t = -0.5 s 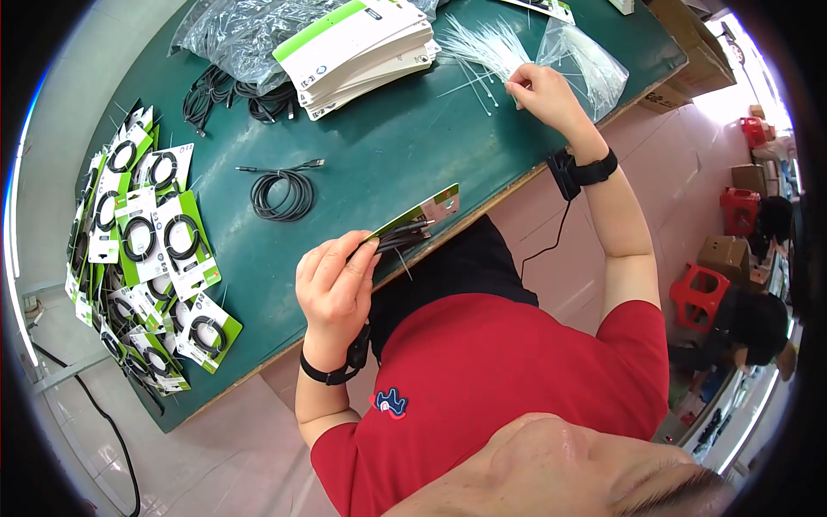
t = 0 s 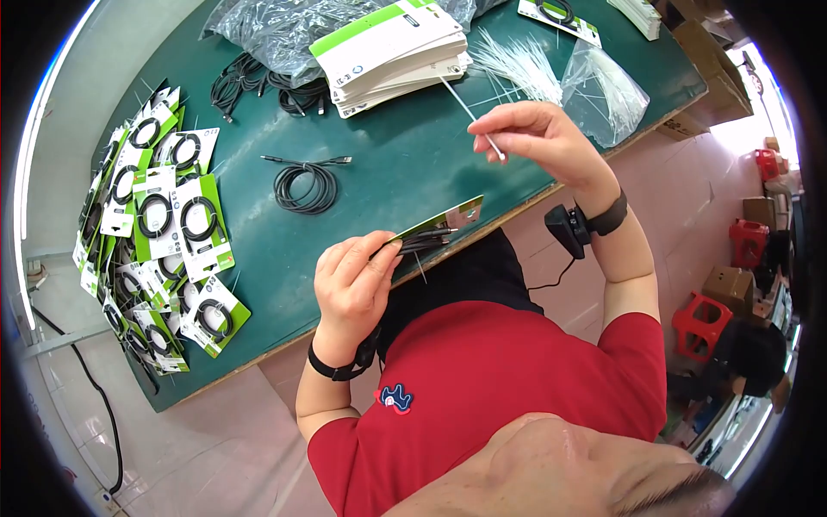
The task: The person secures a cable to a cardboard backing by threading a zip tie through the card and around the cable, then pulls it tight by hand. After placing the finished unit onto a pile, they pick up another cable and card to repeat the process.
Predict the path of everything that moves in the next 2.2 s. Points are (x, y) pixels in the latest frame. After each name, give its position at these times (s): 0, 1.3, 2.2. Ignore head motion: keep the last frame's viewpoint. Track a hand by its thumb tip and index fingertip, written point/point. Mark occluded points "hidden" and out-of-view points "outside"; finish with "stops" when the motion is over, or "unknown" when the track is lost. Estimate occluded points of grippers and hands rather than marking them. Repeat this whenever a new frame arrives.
green and white backing card with coiled black cable: (432, 230) (433, 235) (435, 248)
white zip tie: (472, 118) (454, 150) (413, 192)
left hand: (394, 257)/(395, 245) (394, 260)/(397, 249) (396, 272)/(401, 262)
right hand: (493, 140)/(470, 130) (447, 118)/(444, 124) (402, 157)/(405, 164)

